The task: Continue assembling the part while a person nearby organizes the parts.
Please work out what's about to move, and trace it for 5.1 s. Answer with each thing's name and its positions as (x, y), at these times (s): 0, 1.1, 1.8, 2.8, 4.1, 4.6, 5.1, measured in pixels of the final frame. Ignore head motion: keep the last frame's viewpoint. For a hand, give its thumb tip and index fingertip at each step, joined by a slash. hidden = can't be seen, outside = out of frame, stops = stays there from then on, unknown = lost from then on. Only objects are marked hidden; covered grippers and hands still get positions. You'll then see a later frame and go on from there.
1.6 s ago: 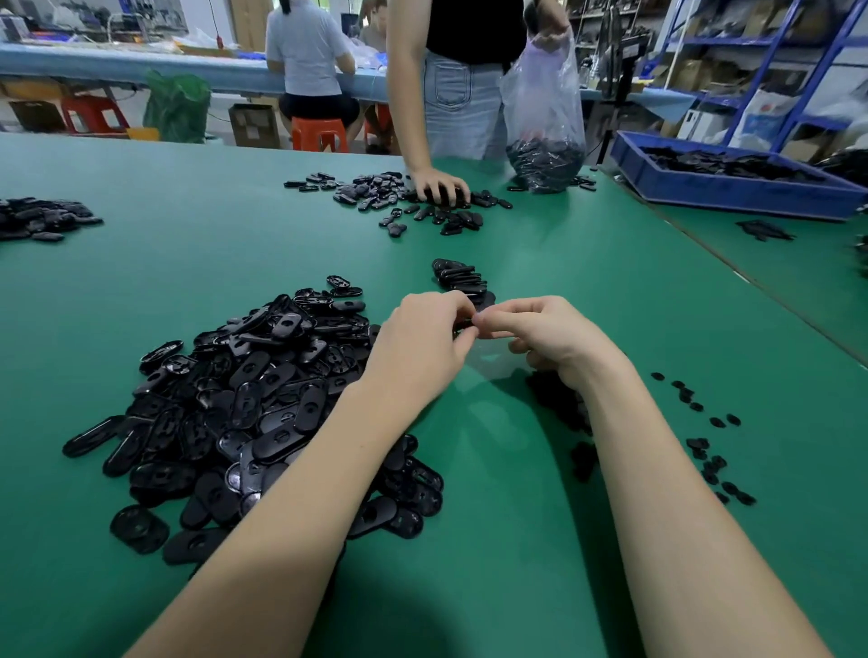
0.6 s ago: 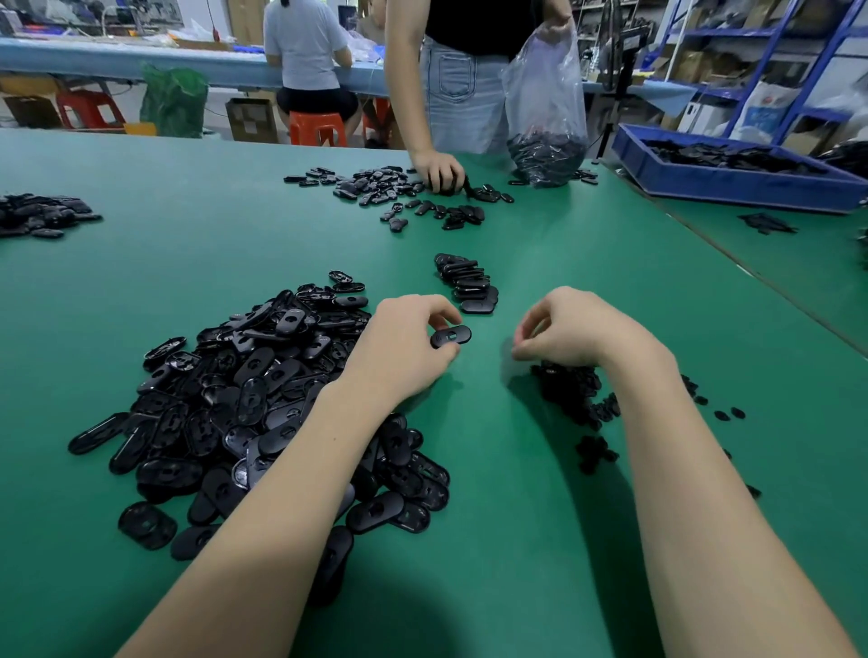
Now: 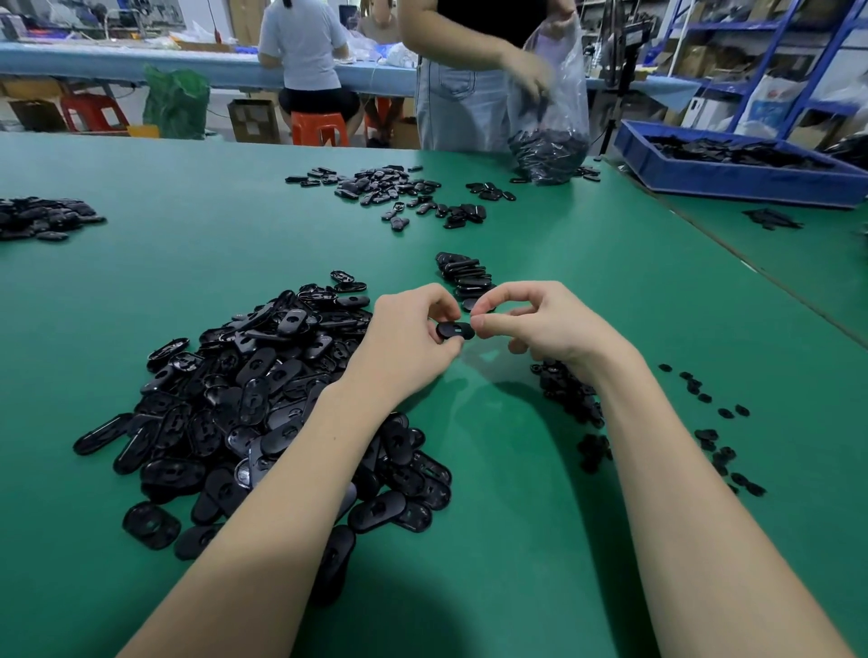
left hand: (457, 339)/(458, 322) (461, 339)/(467, 319) (469, 333)/(473, 313) (454, 330)/(453, 318) (392, 293)/(387, 285) (361, 293)/(372, 280) (459, 285)/(457, 282)
right hand: (467, 321)/(474, 318) (462, 326)/(483, 312) (465, 321)/(475, 326) (457, 327)/(467, 321) (464, 325)/(460, 326) (446, 332)/(448, 337) (458, 322)/(457, 320)

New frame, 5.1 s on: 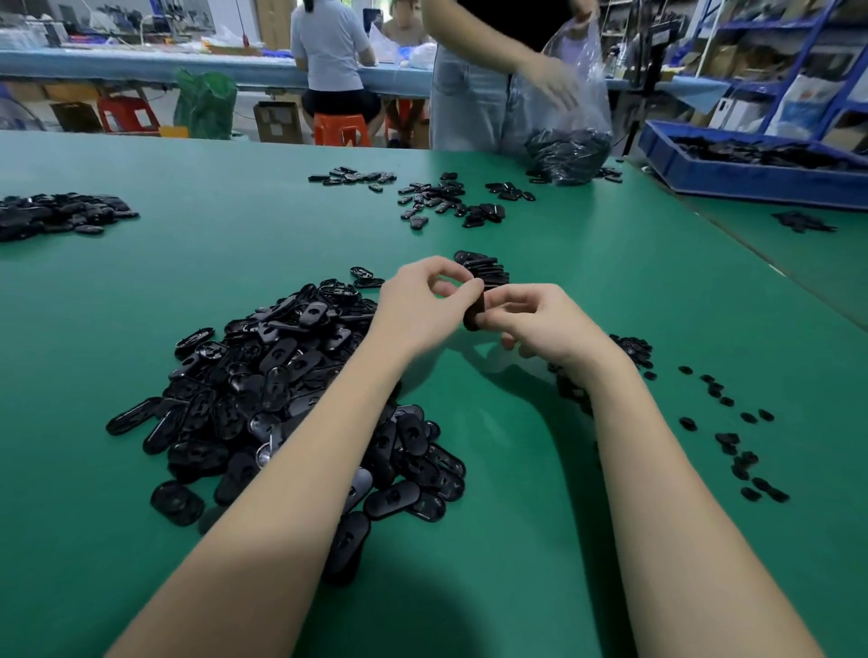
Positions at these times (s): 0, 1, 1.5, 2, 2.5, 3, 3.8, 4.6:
black oval plastic plate: (473, 309) (457, 334) (445, 322) (468, 338) (473, 343) (469, 338) stops
small black disc: hidden hidden hidden hidden hidden (500, 312) (476, 327) hidden
left hand: (477, 281)/(475, 279) (452, 348)/(450, 329) (436, 330)/(437, 316) (465, 346)/(465, 330) (468, 353)/(470, 339) (464, 346)/(466, 331) (465, 335)/(465, 322) (477, 332)/(478, 320)
right hand: (476, 318)/(475, 316) (475, 345)/(464, 325) (442, 360)/(453, 352) (576, 321)/(565, 320) (569, 320)/(565, 321) (503, 314)/(494, 310) (482, 324)/(479, 321) (476, 336)/(487, 324)

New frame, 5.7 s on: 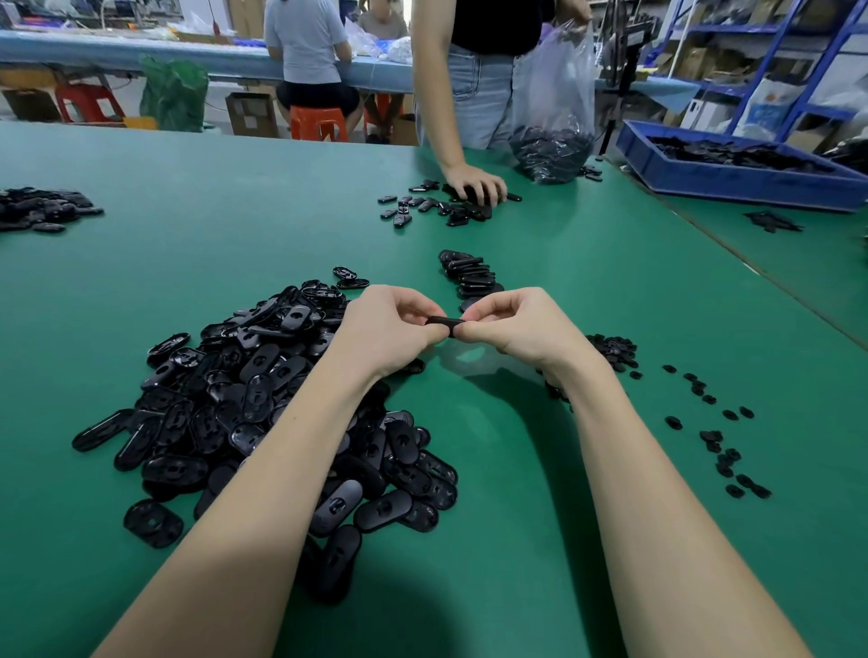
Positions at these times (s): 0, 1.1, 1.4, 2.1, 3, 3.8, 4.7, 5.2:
black oval plastic plate: (445, 323) (461, 316) (476, 280) hidden hidden hidden hidden hidden
small black disc: hidden hidden hidden hidden hidden (523, 348) (471, 333) hidden
left hand: (448, 326)/(446, 321) (444, 318)/(434, 304) (431, 327)/(446, 330) (411, 334)/(428, 336) (456, 341)/(462, 318) (458, 347)/(464, 330) (466, 334)/(469, 324) (462, 337)/(465, 329)
right hand: (454, 333)/(464, 330) (466, 316)/(470, 309) (481, 274)/(485, 272) (475, 310)/(473, 316) (470, 317)/(469, 322) (526, 347)/(527, 347) (469, 331)/(474, 327) (453, 333)/(471, 328)

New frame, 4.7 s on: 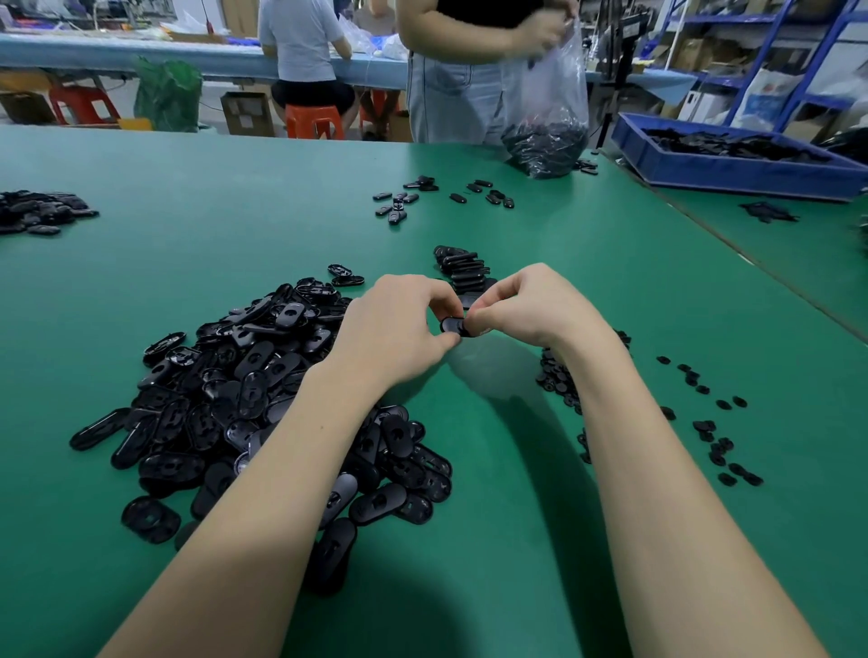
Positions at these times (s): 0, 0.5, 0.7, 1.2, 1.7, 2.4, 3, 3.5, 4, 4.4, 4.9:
black oval plastic plate: (454, 326) (450, 329) (450, 319) (445, 314) (447, 314) (442, 308) (467, 274) hidden hidden hidden hidden
black oval plastic plate: hidden hidden hidden hidden hidden hidden hidden hidden hidden (395, 434) (418, 378)
left hand: (459, 328)/(462, 318) (456, 332)/(458, 323) (444, 328)/(457, 318) (445, 316)/(450, 311) (449, 325)/(452, 315) (439, 311)/(436, 297) (431, 312)/(438, 316) (435, 317)/(440, 322) (416, 303)/(433, 325) (419, 291)/(432, 321) (422, 298)/(434, 324)
right hand: (462, 325)/(467, 321) (447, 328)/(464, 323) (448, 317)/(463, 321) (451, 320)/(464, 319) (456, 319)/(468, 321) (455, 320)/(455, 301) (478, 265)/(484, 253) (490, 343)/(485, 348) (441, 375)/(441, 372) (380, 431)/(412, 413) (404, 380)/(420, 369)

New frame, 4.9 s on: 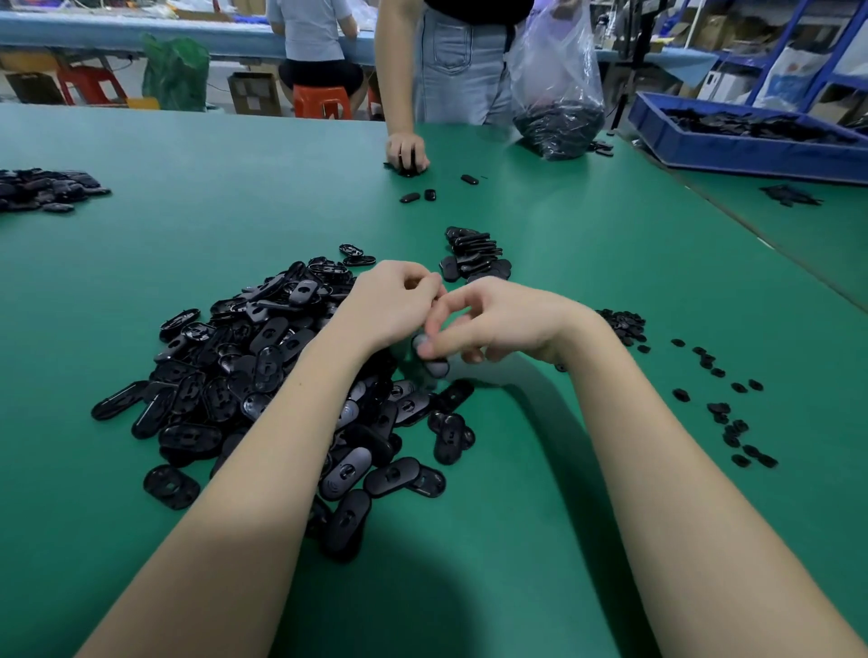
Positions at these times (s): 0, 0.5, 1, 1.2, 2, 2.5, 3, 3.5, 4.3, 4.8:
black oval plastic plate: (431, 355) (482, 313) (477, 308) (476, 306) (476, 304) (474, 301) (472, 296) (469, 295) (463, 299) (462, 291)
left hand: (435, 276)/(447, 303) (477, 319)/(489, 301) (477, 322)/(475, 299) (476, 321)/(472, 298) (478, 318)/(470, 295) (480, 316)/(470, 292) (481, 313)/(472, 293) (468, 303)/(467, 292) (468, 305)/(462, 296) (455, 287)/(449, 273)
right hand: (418, 357)/(433, 347) (479, 311)/(483, 293) (544, 330)/(550, 325) (539, 354)/(541, 339) (492, 300)/(493, 302) (485, 300)/(490, 299) (479, 299)/(488, 295) (466, 302)/(490, 301) (471, 305)/(489, 305) (466, 301)/(469, 283)

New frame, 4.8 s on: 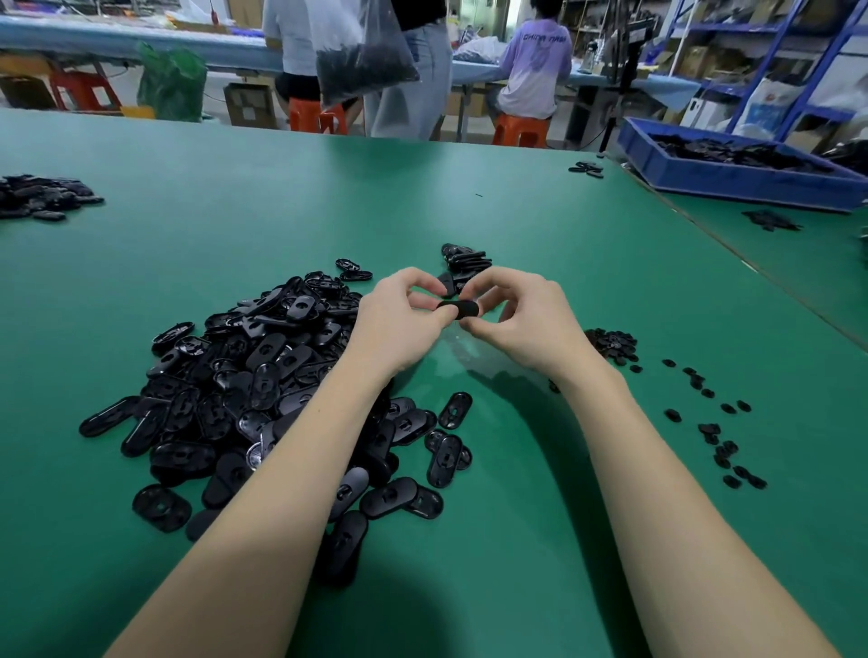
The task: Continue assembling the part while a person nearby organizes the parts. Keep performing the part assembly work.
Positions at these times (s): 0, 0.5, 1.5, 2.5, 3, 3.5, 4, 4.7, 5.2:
black oval plastic plate: (460, 309) (477, 287) hidden hidden hidden hidden hidden hidden hidden
black oval plastic plate: (456, 410) (456, 410) (463, 365) (469, 325) (457, 308) (470, 310) (473, 304) (463, 307) (455, 310)
left hand: (453, 305)/(447, 292) (448, 312)/(452, 311) (457, 308)/(460, 315) (450, 340)/(470, 313) (454, 337)/(474, 301) (456, 303)/(463, 291) (467, 312)/(459, 297) (457, 320)/(459, 304) (458, 324)/(456, 308)
right hand: (464, 320)/(466, 302) (475, 289)/(483, 279) (475, 369)/(477, 358) (540, 360)/(532, 350) (481, 322)/(482, 318) (483, 310)/(487, 304) (478, 300)/(489, 292) (470, 308)/(480, 310) (468, 313)/(478, 313)

